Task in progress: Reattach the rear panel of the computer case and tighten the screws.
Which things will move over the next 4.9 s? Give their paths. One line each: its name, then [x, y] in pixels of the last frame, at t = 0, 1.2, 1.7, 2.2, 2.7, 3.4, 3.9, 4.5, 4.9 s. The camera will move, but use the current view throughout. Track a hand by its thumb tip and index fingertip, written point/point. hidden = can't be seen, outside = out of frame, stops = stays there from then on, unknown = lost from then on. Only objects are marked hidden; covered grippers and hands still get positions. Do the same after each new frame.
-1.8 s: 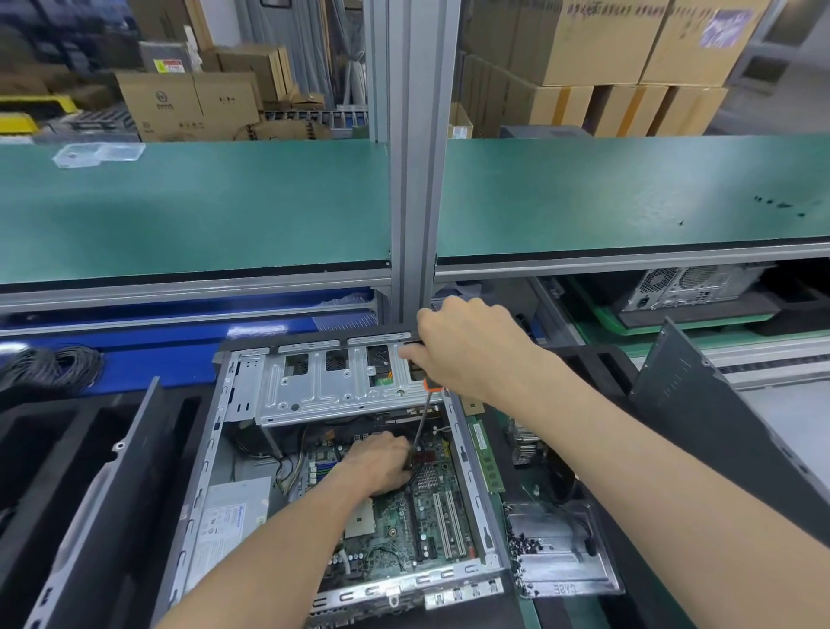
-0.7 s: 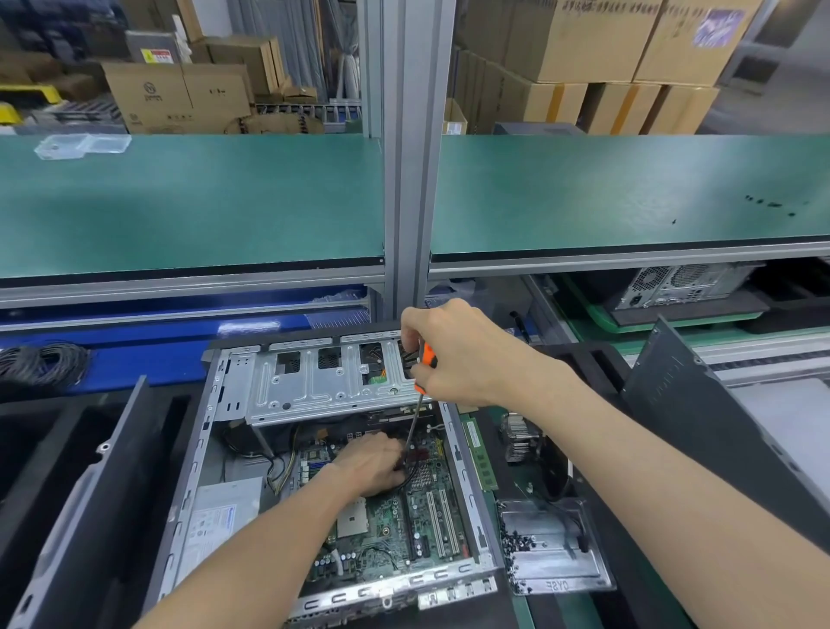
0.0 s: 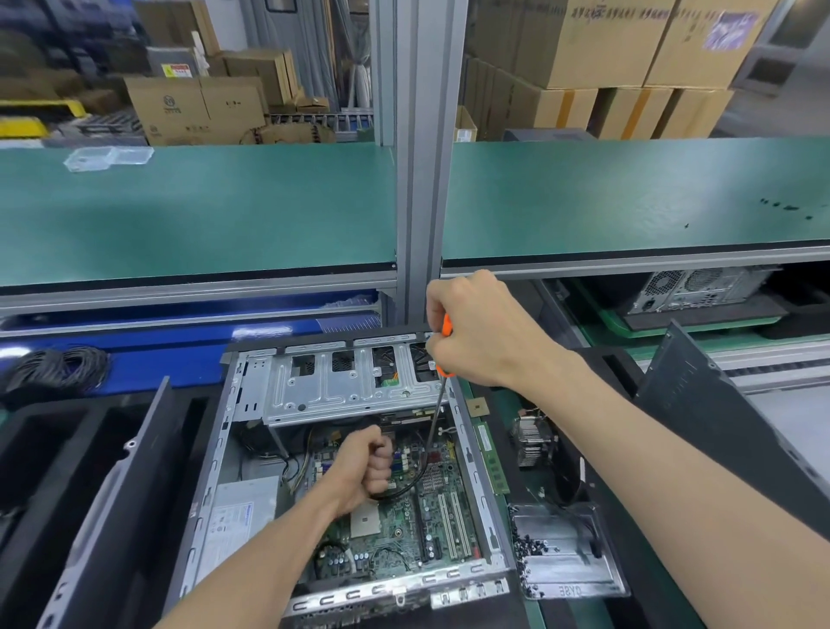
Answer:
orange and black screwdriver: [442, 375] [448, 353] [448, 387] [451, 386] [448, 390] [455, 390] [455, 403] [445, 396] [450, 397]
left hand: [383, 446]/[372, 451] [449, 443]/[450, 437] [448, 452]/[449, 443] [454, 469]/[447, 453] [451, 468]/[449, 450] [449, 468]/[445, 438] [452, 469]/[448, 441] [450, 469]/[450, 458] [448, 468]/[447, 453]
right hand: [446, 338]/[443, 331] [453, 351]/[452, 341] [442, 344]/[457, 340] [467, 377]/[453, 387] [461, 372]/[442, 381] [426, 350]/[449, 342] [432, 352]/[439, 352] [451, 384]/[431, 380] [457, 387]/[433, 381]

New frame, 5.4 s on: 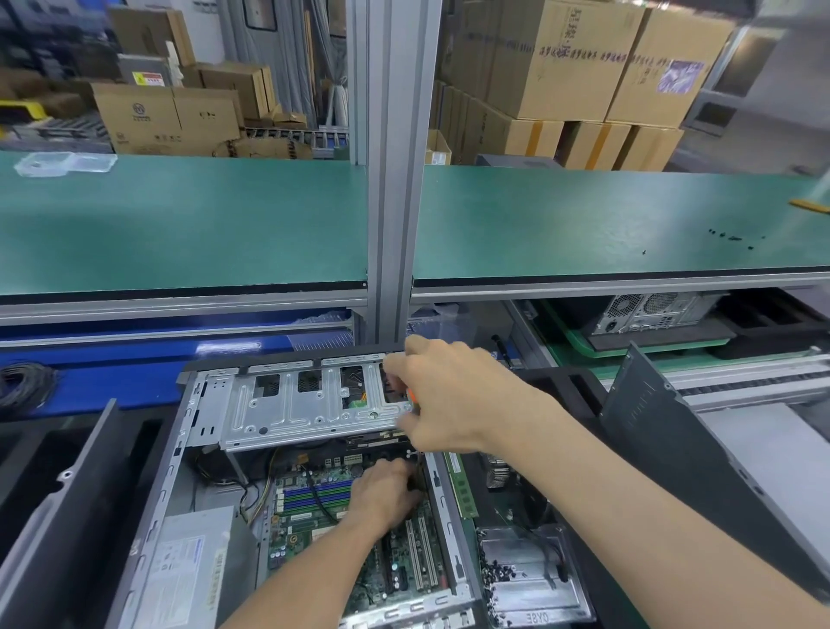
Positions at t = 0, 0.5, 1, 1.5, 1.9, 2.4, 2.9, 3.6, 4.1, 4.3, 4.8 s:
orange and black screwdriver: [414, 407] [423, 426] [419, 435] [416, 419] [418, 421] [417, 406] [423, 437] [419, 442] [418, 414] [419, 407] [424, 377]
left hand: [419, 489]/[412, 477] [415, 485]/[406, 479] [424, 486]/[407, 479] [417, 488]/[413, 483] [416, 486]/[406, 482] [419, 487]/[408, 483] [417, 486]/[407, 483] [422, 486]/[405, 477] [421, 487]/[404, 476] [421, 487]/[404, 479] [426, 498]/[408, 497]
right hand: [403, 412]/[400, 384] [391, 370]/[418, 363] [397, 378]/[404, 369] [423, 410]/[395, 399] [425, 413]/[401, 398] [403, 401]/[402, 374] [390, 393]/[406, 355] [405, 382]/[410, 383] [412, 390]/[406, 383] [408, 406]/[400, 376] [424, 354]/[417, 329]

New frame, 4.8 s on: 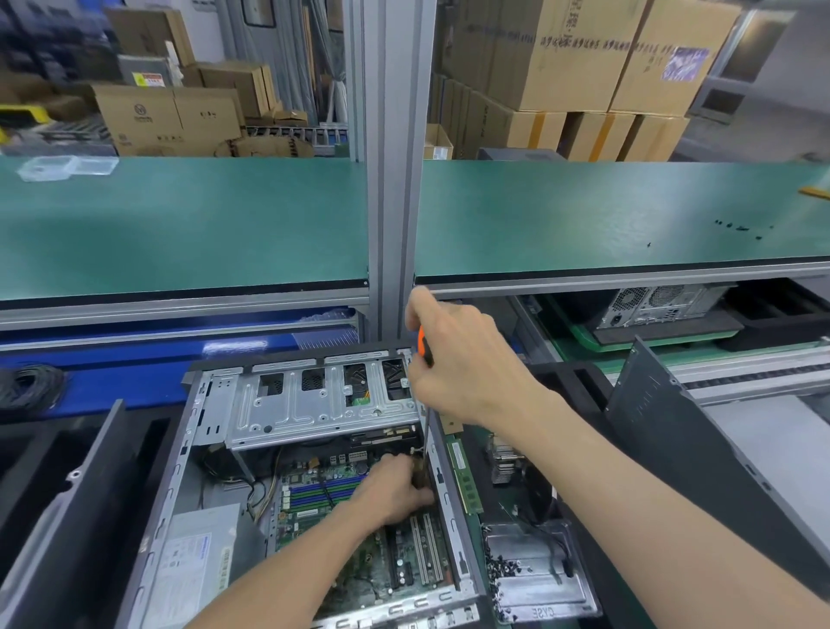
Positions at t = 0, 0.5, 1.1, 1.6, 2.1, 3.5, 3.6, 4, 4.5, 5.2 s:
orange and black screwdriver: [424, 376] [404, 374] [371, 391] [365, 398] [363, 399] [384, 401] [380, 400] [371, 395] [417, 304] [512, 319]
left hand: [430, 495]/[412, 494] [348, 474]/[345, 486] [304, 506]/[318, 502] [308, 515]/[310, 506] [322, 513]/[317, 516] [308, 464]/[298, 476] [312, 451]/[305, 464] [348, 474]/[356, 471] [379, 410]/[361, 442] [540, 537]/[527, 547]
right hand: [424, 352]/[416, 327] [402, 325]/[404, 306] [367, 355]/[369, 338] [362, 364]/[365, 350] [357, 365]/[362, 350] [362, 421]/[364, 433] [360, 422]/[361, 433] [352, 419]/[353, 432] [402, 351]/[403, 379] [503, 359]/[506, 388]

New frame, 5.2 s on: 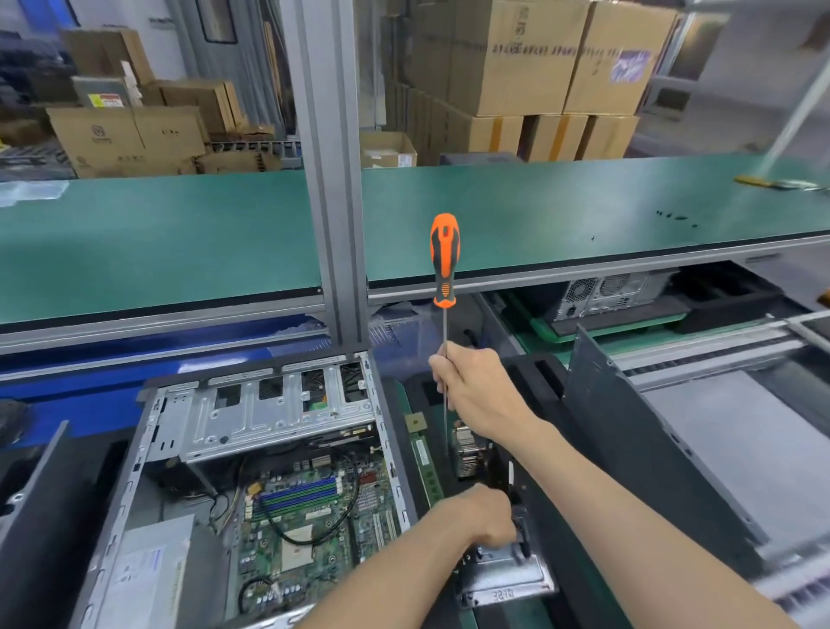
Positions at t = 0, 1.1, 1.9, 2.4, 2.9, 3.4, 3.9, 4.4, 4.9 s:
orange and black screwdriver: [445, 314] [274, 357] [190, 436] [168, 452] [154, 486] [147, 508] [145, 516] [126, 529] [143, 545]
left hand: [491, 520]/[480, 531] [309, 464]/[311, 468] [250, 516]/[245, 505] [227, 517]/[228, 520] [215, 549]/[212, 503] [212, 574]/[196, 570] [215, 576]/[203, 582] [216, 590]/[211, 586] [216, 588]/[232, 566]
right hand: [439, 352]/[444, 380] [261, 368]/[273, 347] [145, 404]/[155, 364] [118, 430]/[120, 389] [92, 471]/[93, 426] [82, 507]/[78, 461] [80, 517]/[78, 470] [40, 555]/[91, 501] [34, 558]/[94, 504]

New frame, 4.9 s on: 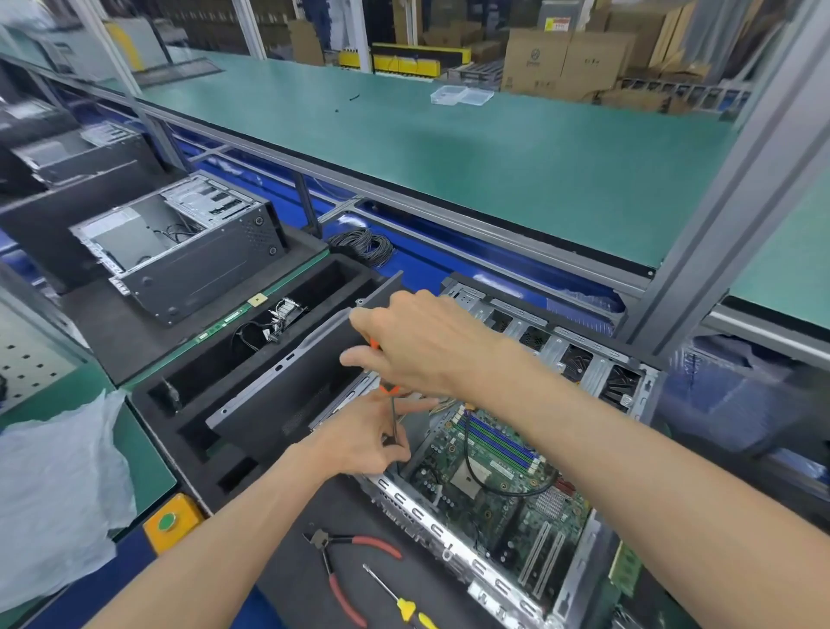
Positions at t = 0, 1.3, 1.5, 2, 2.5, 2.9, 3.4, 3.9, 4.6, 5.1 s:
orange and black screwdriver: [390, 388] [391, 396] [386, 402] [388, 411] [389, 418] [388, 408] [387, 412] [388, 412] [389, 389] [388, 398]
left hand: [408, 450]/[425, 448] [428, 425]/[440, 417] [427, 425]/[438, 418] [424, 425]/[423, 441] [421, 424]/[415, 445] [425, 427]/[431, 439] [426, 428]/[434, 429] [426, 432]/[437, 417] [430, 438]/[436, 426] [431, 442]/[434, 421]
right hand: [345, 345]/[384, 338] [390, 381]/[362, 381] [343, 349]/[377, 345] [339, 346]/[374, 344] [347, 346]/[378, 352] [345, 354]/[380, 350] [352, 356]/[373, 358] [366, 361]/[374, 360] [363, 377]/[383, 363] [347, 366]/[390, 351]

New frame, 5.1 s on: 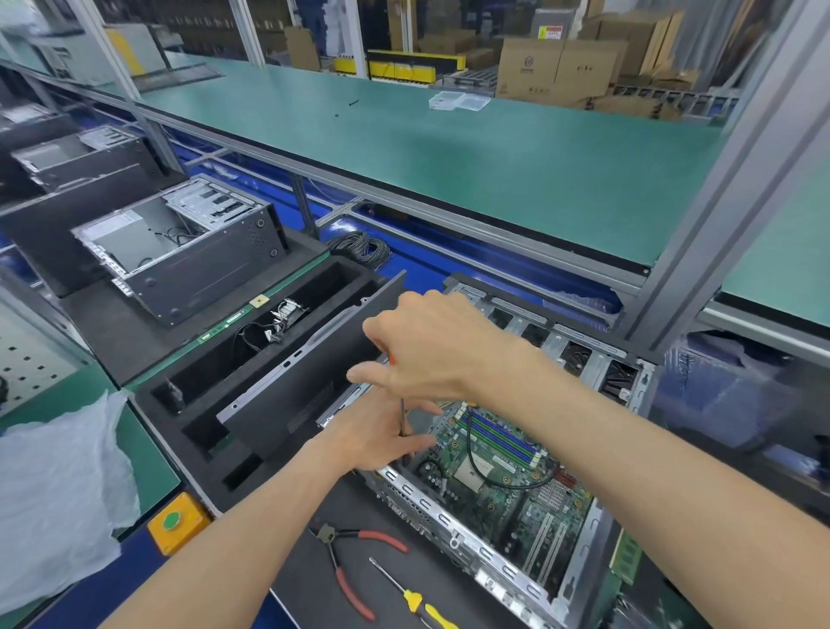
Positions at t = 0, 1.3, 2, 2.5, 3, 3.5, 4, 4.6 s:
orange and black screwdriver: [398, 389] [394, 389] [400, 374] [435, 363] [467, 338] [515, 306] [521, 310] [519, 347]
left hand: [436, 435]/[439, 415] [439, 440]/[440, 411] [437, 446]/[437, 424] [424, 435]/[417, 438] [440, 434]/[432, 425] [464, 447]/[442, 427] [456, 372]/[454, 392] [505, 446]/[505, 450]
right hand: [359, 358]/[399, 344] [406, 375]/[373, 368] [385, 373]/[409, 374] [419, 350]/[431, 366] [454, 318]/[460, 343] [507, 278]/[508, 301] [509, 276]/[513, 302] [501, 316]/[525, 324]

